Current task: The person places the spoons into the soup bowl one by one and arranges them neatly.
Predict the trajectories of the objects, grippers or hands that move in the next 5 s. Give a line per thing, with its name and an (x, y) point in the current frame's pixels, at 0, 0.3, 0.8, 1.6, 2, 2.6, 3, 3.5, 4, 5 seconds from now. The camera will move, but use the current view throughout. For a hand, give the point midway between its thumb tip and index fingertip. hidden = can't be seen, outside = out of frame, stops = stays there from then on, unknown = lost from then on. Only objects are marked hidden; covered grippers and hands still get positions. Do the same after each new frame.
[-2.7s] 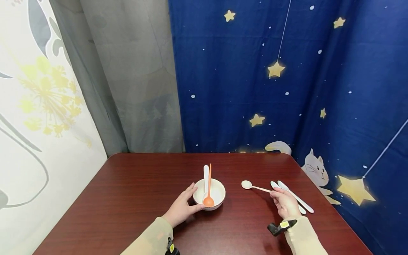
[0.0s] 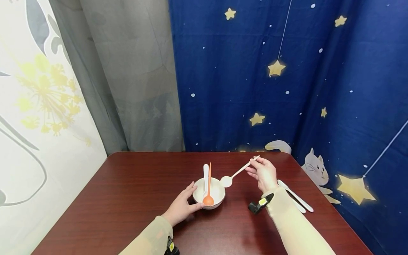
cream round-headed spoon: (238, 172) (234, 173) (227, 173) (219, 177) (217, 179) (214, 183) (213, 183) stops
right hand: (248, 159) (243, 159) (235, 159) (222, 161) (220, 163) (215, 167) (214, 169) (212, 173) (209, 174) (230, 176)

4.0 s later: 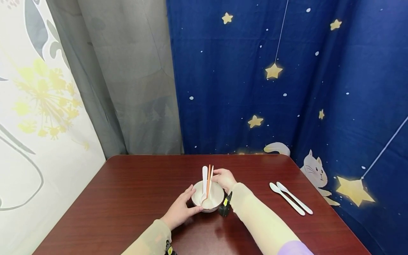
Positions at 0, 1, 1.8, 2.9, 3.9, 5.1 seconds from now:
right hand: (208, 177) (228, 178) (254, 185) (278, 195) (289, 201) (286, 205)

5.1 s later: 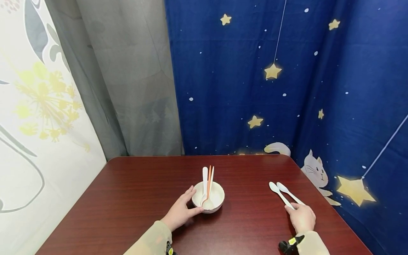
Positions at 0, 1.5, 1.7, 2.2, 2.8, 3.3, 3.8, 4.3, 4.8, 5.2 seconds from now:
pale mint green spoon: (286, 200) (286, 200) (284, 200) (279, 196) (278, 191) (274, 191) (272, 192) (269, 190) (265, 187) (260, 183)
right hand: (286, 206) (285, 204) (283, 204) (280, 199) (284, 193) (283, 191) (282, 188) (279, 185) (276, 180) (273, 176)

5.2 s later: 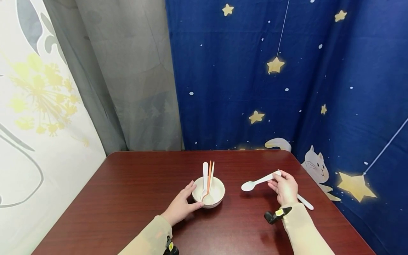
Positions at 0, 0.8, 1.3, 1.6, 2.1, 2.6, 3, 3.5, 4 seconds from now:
pale mint green spoon: (261, 180) (247, 172) (237, 172) (232, 173) (224, 175) (220, 177) (218, 181) (216, 183) (215, 183)
right hand: (273, 172) (257, 163) (245, 161) (240, 161) (231, 162) (225, 164) (221, 167) (217, 167) (216, 169)

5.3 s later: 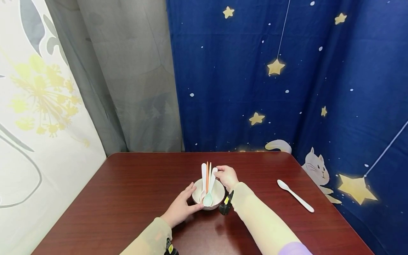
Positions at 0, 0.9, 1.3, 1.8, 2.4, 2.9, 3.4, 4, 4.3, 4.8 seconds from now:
right hand: (211, 171) (218, 170) (226, 173) (238, 175) (258, 181) (273, 184) (290, 188) (300, 193) (301, 198) (301, 203)

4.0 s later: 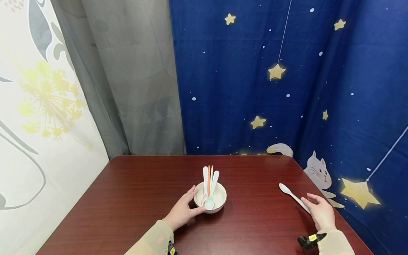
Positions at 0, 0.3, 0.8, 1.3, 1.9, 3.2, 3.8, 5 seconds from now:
pale lavender spoon: (297, 199) (297, 199) (298, 199) (298, 200) (300, 200) (303, 200) (304, 200) (305, 197)
right hand: (302, 197) (303, 201) (303, 207) (304, 209) (304, 208) (303, 208) (305, 208) (311, 202)

